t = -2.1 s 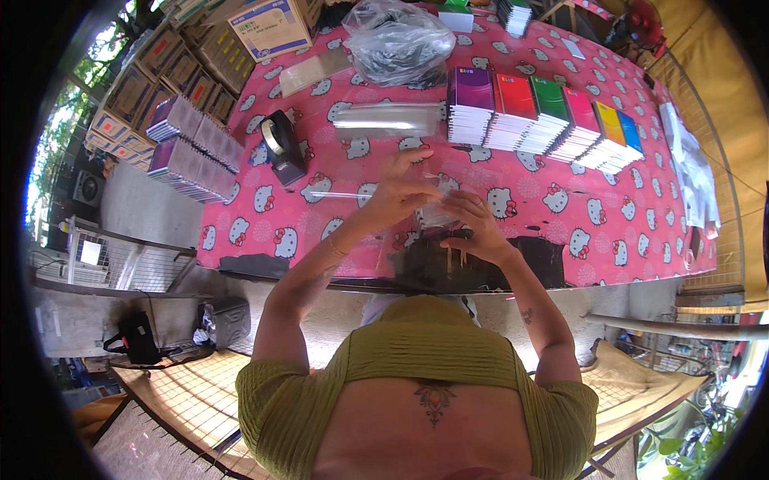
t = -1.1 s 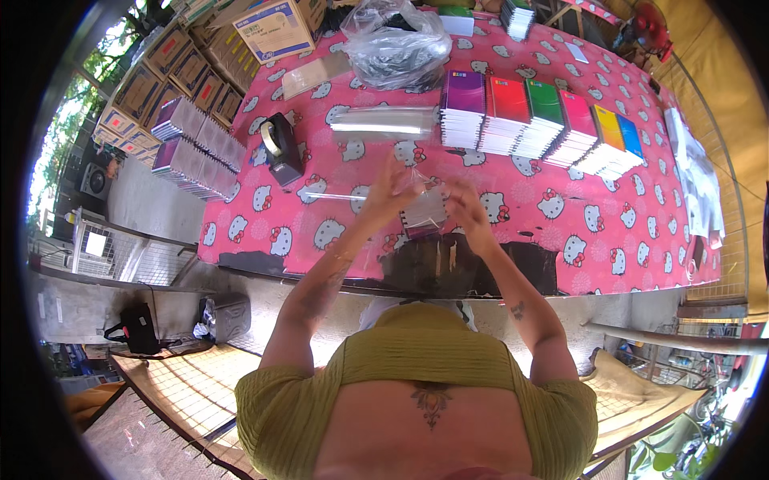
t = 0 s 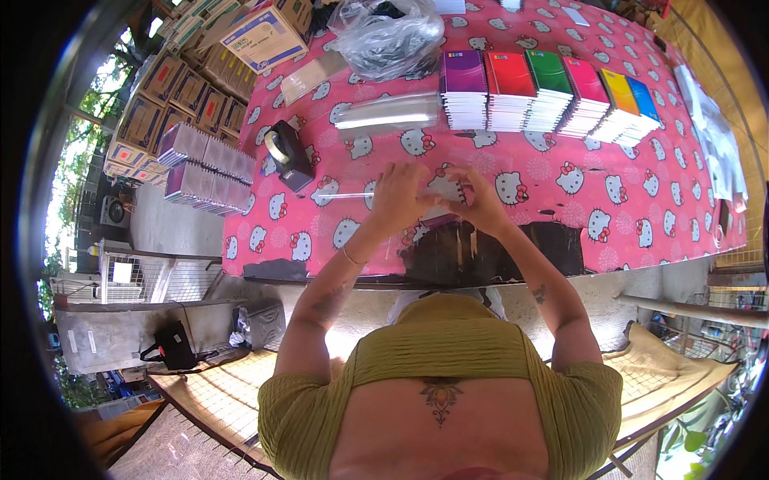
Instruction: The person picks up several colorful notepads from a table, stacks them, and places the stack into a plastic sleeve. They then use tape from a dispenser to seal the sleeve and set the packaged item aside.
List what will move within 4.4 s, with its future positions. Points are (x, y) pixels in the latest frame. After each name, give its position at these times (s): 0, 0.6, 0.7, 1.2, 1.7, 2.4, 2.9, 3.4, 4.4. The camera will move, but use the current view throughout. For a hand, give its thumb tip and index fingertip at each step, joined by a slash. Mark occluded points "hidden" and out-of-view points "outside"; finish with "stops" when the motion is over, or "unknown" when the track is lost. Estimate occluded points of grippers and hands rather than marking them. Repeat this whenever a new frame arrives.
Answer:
plastic-wrapped notepad pack with purple cover: (440, 199) (417, 208) (422, 203) (425, 203) (431, 203) (421, 213) (121, 217) (149, 188) (374, 43)
blue spiral notepad: (643, 98) (643, 98) (643, 98) (643, 98) (643, 98) (643, 98) (643, 98) (643, 98) (668, 141)
left hand: (431, 193)/(426, 178) (284, 170)/(282, 169) (287, 164)/(285, 163) (281, 175)/(283, 176) (339, 174)/(338, 168) (414, 189)/(413, 175) (188, 176)/(178, 188) (163, 180)/(165, 199) (617, 114)/(626, 98)
right hand: (447, 198)/(450, 173) (449, 195)/(451, 177) (453, 194)/(456, 177) (449, 195)/(452, 175) (448, 195)/(453, 174) (441, 212)/(452, 174) (451, 182)/(455, 157) (464, 228)/(484, 187) (665, 159)/(667, 151)

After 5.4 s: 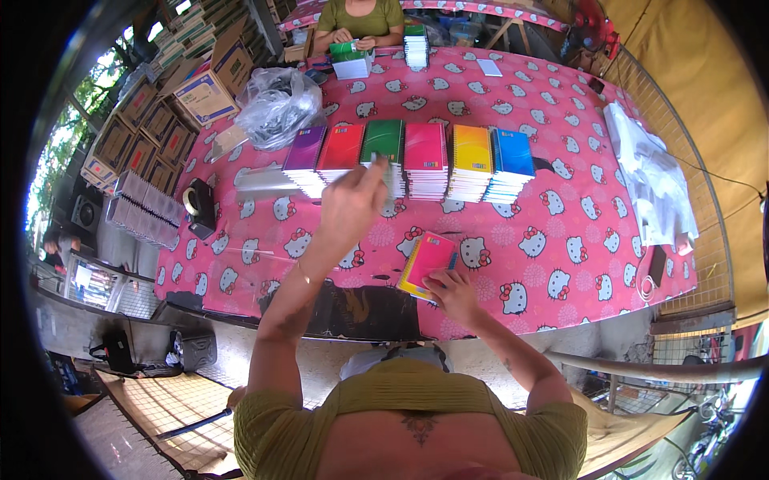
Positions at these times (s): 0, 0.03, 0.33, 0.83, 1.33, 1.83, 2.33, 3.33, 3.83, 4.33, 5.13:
stack of assorted colorful notepads: (428, 265) (427, 266) (427, 274) (423, 273) (415, 271) (423, 269) (417, 271) (291, 277) (301, 275) (296, 277) (303, 258)
blue spiral notepad: (453, 260) (452, 261) (441, 287) (441, 287) (441, 287) (441, 287) hidden hidden hidden hidden hidden
green spiral notepad: (387, 180) (391, 200) (417, 278) (403, 296) hidden hidden hidden hidden hidden hidden hidden
red spiral notepad: (341, 146) (341, 146) (341, 146) (378, 251) (391, 296) (391, 296) (391, 296) hidden hidden hidden hidden
purple spiral notepad: (305, 149) (305, 149) (305, 149) (305, 149) (305, 149) (307, 189) (400, 222) hidden hidden hidden hidden
left hand: (387, 188)/(387, 173) (393, 200)/(391, 188) (428, 239)/(420, 234) (380, 216)/(383, 207) (372, 167)/(381, 150) (325, 179)/(303, 171) (384, 206)/(391, 199) (301, 300)/(290, 262) (310, 295)/(297, 252) (297, 294)/(279, 242) (295, 250)/(289, 251)
right hand: (437, 281)/(429, 268) (436, 286)/(429, 273) (421, 183)/(419, 163) (445, 255)/(440, 253) (463, 222)/(459, 207) (458, 251)/(469, 238) (443, 256)/(460, 247) (302, 300)/(318, 249) (292, 293)/(316, 253) (299, 294)/(314, 263) (313, 261)/(325, 267)

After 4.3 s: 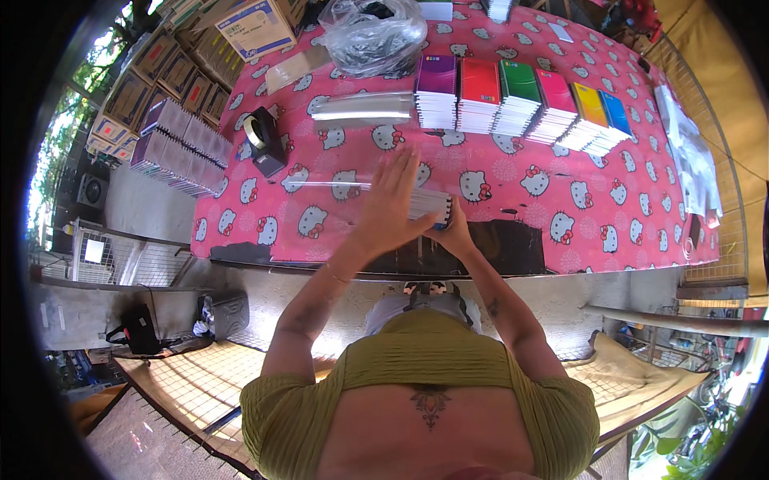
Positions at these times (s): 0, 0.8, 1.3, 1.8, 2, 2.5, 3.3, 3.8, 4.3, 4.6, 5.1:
stack of assorted colorful notepads: (427, 208) (413, 190) (414, 191) (409, 189) (414, 190) (415, 190) (414, 185) (411, 187) (412, 188) (414, 186) (407, 188)
clear plastic wrapping sheet: (342, 218) (342, 218) (394, 210) (389, 188) (397, 175) (396, 179) (390, 187) (368, 191) (382, 186) (400, 184) (400, 191)
left hand: (431, 226)/(418, 164) (409, 180)/(388, 184) (374, 189)/(371, 194) (373, 170)/(372, 170) (406, 144)/(405, 143) (411, 164)/(414, 162) (407, 201)/(413, 183) (255, 157)/(255, 158) (286, 171)/(288, 172) (416, 186)/(400, 190) (422, 218)/(419, 199)
right hand: (417, 229)/(435, 194) (431, 192)/(436, 201) (440, 210)/(446, 209) (397, 227)/(404, 201) (393, 229)/(403, 198) (396, 225)/(400, 197) (419, 212)/(419, 186) (422, 213)/(422, 189) (421, 215)/(422, 195) (417, 215)/(420, 198) (415, 179)/(418, 162)

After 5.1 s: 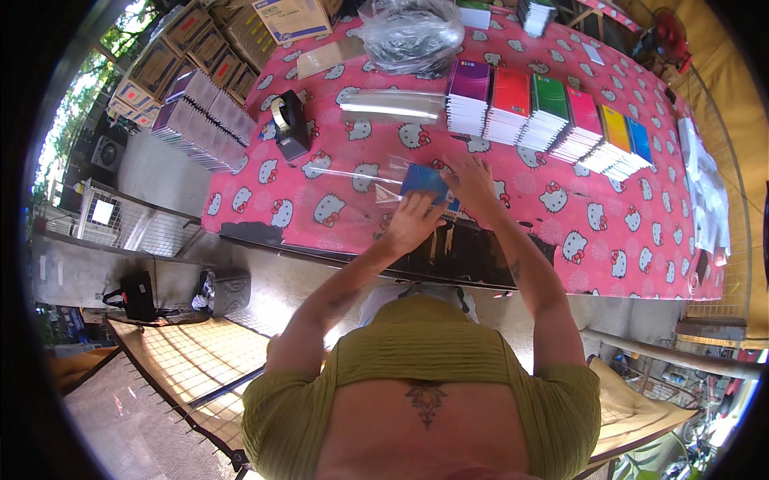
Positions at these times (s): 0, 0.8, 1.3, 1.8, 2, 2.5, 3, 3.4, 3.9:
left hand: (440, 221)/(440, 202) (290, 133)/(287, 137) (292, 145)/(292, 148) (401, 179)/(409, 170) (408, 176)/(417, 168) (400, 176)/(414, 168) (446, 181)/(454, 150) (424, 184)/(431, 161) (426, 191)/(426, 182)
right hand: (439, 182)/(444, 165) (443, 193)/(444, 181) (416, 192)/(413, 178) (407, 199)/(413, 179) (415, 201)/(425, 174) (445, 223)/(452, 190) (439, 222)/(435, 198) (443, 176)/(440, 159) (440, 197)/(441, 176)

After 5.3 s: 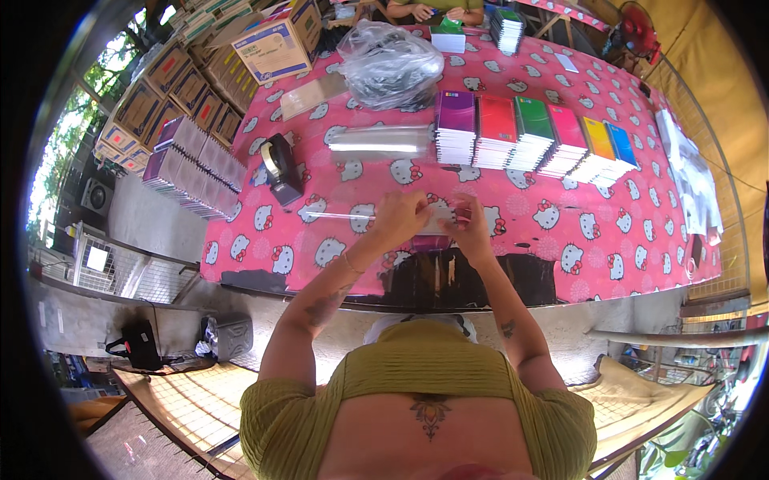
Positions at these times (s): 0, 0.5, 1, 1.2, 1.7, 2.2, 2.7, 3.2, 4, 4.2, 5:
left hand: (429, 209)/(422, 204) (277, 180)/(279, 180) (314, 184)/(313, 186) (427, 209)/(422, 199) (442, 195)/(431, 188) (428, 240)/(411, 200) (373, 182)/(370, 171) (282, 188)/(283, 186) (411, 186)/(417, 175) (395, 201)/(400, 193) (443, 210)/(444, 205)
right hand: (442, 220)/(455, 195) (446, 219)/(456, 199) (445, 221)/(457, 202) (446, 220)/(459, 199) (465, 219)/(472, 208) (461, 233)/(443, 218) (464, 204)/(466, 188) (430, 231)/(431, 211) (448, 228)/(452, 204) (451, 234)/(460, 208) (446, 249)/(441, 222)

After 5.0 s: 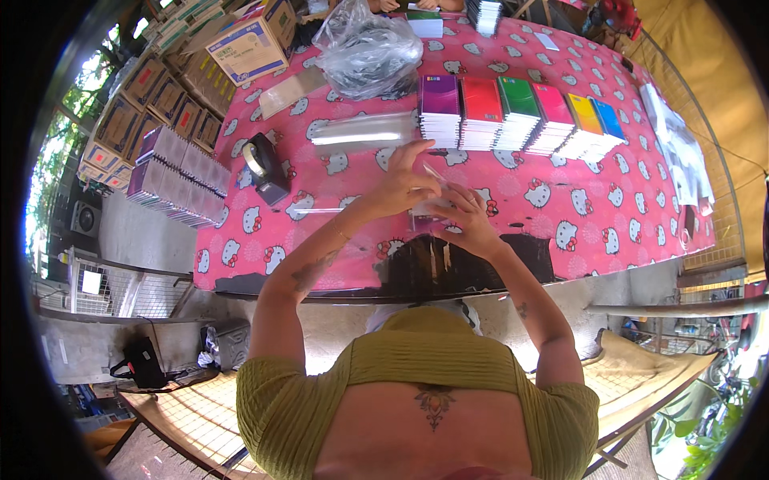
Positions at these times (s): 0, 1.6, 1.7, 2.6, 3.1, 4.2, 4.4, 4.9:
stack of assorted colorful notepads: (433, 211) (426, 202) (430, 202) (426, 200) (425, 203) (193, 240) (201, 249) (244, 209)
clear plastic wrapping sheet: (433, 206) (426, 200) (430, 199) (426, 198) (424, 201) (193, 240) (201, 249) (244, 209)
left hand: (433, 195)/(434, 191) (326, 165)/(311, 159) (306, 170)/(290, 166) (392, 166)/(386, 162) (414, 183)/(414, 179) (217, 236)/(212, 238) (204, 256)/(196, 265) (591, 154)/(601, 137)
right hand: (440, 235)/(432, 208) (435, 197)/(438, 182) (435, 197)/(439, 181) (437, 195)/(443, 178) (450, 196)/(458, 173) (409, 258)/(409, 230) (459, 226)/(467, 196) (617, 147)/(621, 132)

